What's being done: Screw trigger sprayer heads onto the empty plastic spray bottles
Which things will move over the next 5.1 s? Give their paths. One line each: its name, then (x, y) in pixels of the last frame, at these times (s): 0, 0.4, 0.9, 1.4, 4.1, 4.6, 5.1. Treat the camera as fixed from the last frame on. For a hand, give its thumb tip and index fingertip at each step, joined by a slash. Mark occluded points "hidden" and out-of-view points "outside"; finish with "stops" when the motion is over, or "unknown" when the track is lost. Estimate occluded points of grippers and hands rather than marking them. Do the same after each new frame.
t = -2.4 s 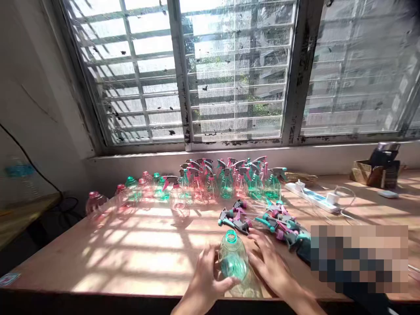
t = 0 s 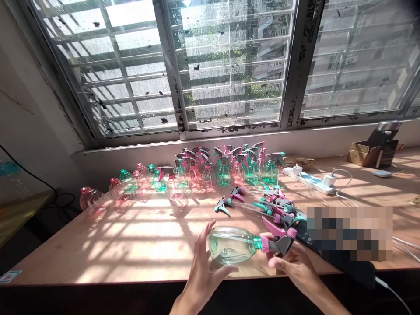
clear green plastic bottle: (233, 245) (235, 247) (233, 246) (199, 225) (215, 234) (223, 242) (228, 245)
pink and grey trigger sprayer head: (281, 242) (281, 246) (280, 245) (278, 233) (244, 226) stops
teal and grey trigger sprayer head: (222, 206) (222, 206) (222, 206) (222, 206) (271, 205) (269, 228) (273, 245)
left hand: (231, 267)/(210, 226) (235, 268)/(219, 228) (233, 267)/(214, 223) (204, 229)/(192, 218) (220, 245)/(199, 223) (228, 260)/(205, 220) (230, 264)/(205, 222)
right hand: (266, 261)/(262, 247) (264, 251)/(262, 249) (264, 254)/(260, 247) (267, 236)/(262, 226) (260, 206)/(264, 200) (256, 235)/(256, 246) (253, 250)/(256, 252)

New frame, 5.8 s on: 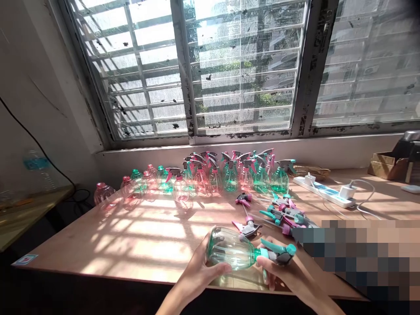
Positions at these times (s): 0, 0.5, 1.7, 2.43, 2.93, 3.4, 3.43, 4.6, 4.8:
clear green plastic bottle: (230, 249) (230, 246) (235, 244) (235, 246) (236, 246) (237, 246) (238, 246) (240, 248) (242, 248)
teal and grey trigger sprayer head: (278, 253) (279, 253) (284, 246) (282, 248) (284, 245) (286, 247) (286, 247) (290, 246) (290, 245)
left hand: (231, 266)/(220, 224) (223, 259)/(213, 222) (227, 263)/(214, 223) (228, 266)/(210, 224) (228, 266)/(211, 223) (228, 264)/(213, 224) (229, 265)/(213, 224) (231, 269)/(222, 228) (228, 264)/(220, 227)
right hand: (256, 255)/(261, 263) (256, 257)/(260, 257) (264, 247)/(262, 252) (261, 249)/(263, 256) (266, 246)/(260, 245) (265, 250)/(262, 251) (265, 250)/(263, 251) (268, 247)/(265, 245) (269, 247)/(265, 245)

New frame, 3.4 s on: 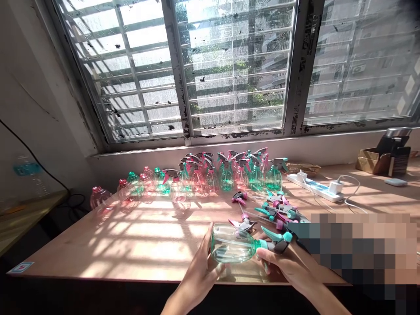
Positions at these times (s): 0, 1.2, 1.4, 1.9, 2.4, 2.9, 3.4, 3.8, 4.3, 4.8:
left hand: (226, 263)/(210, 223) (227, 265)/(218, 227) (224, 262)/(216, 226) (218, 254)/(220, 233) (222, 267)/(219, 231) (220, 264)/(214, 226) (221, 264)/(213, 225) (224, 273)/(216, 227) stops
right hand: (259, 246)/(258, 247) (262, 243)/(259, 242) (263, 243)/(260, 242) (261, 247)/(271, 262) (263, 241)/(260, 240) (259, 246)/(266, 261) (261, 246)/(261, 250) (260, 248)/(259, 253) (259, 248)/(260, 258) (260, 249)/(264, 265)

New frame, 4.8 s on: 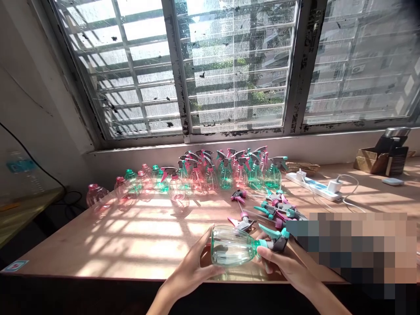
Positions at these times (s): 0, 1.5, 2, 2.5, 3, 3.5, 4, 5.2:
left hand: (222, 271)/(214, 225) (221, 270)/(212, 224) (221, 269)/(213, 224) (220, 268)/(213, 226) (220, 267)/(214, 226) (220, 271)/(215, 227) (221, 279)/(214, 229) (220, 269)/(211, 224)
right hand: (259, 247)/(263, 263) (260, 244)/(259, 249) (260, 244)/(259, 247) (261, 243)/(258, 242) (259, 243)/(261, 254) (260, 242)/(264, 255) (262, 240)/(264, 250) (260, 243)/(260, 251)

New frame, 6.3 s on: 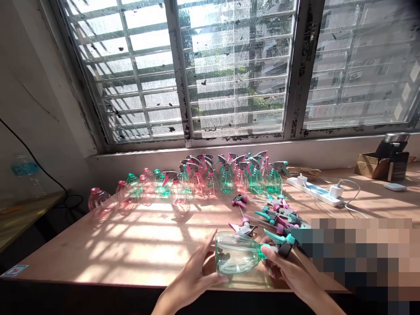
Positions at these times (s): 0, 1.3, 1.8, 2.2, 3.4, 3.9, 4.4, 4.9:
left hand: (221, 279)/(212, 230) (221, 277)/(212, 232) (221, 277)/(212, 229) (222, 279)/(211, 230) (225, 290)/(211, 227) (221, 282)/(213, 232) stops
right hand: (263, 247)/(261, 252) (264, 248)/(265, 259) (263, 251)/(265, 260) (262, 251)/(268, 266) (261, 251)/(261, 257) (261, 250)/(263, 259) (262, 249)/(262, 261) (260, 252)/(266, 265)

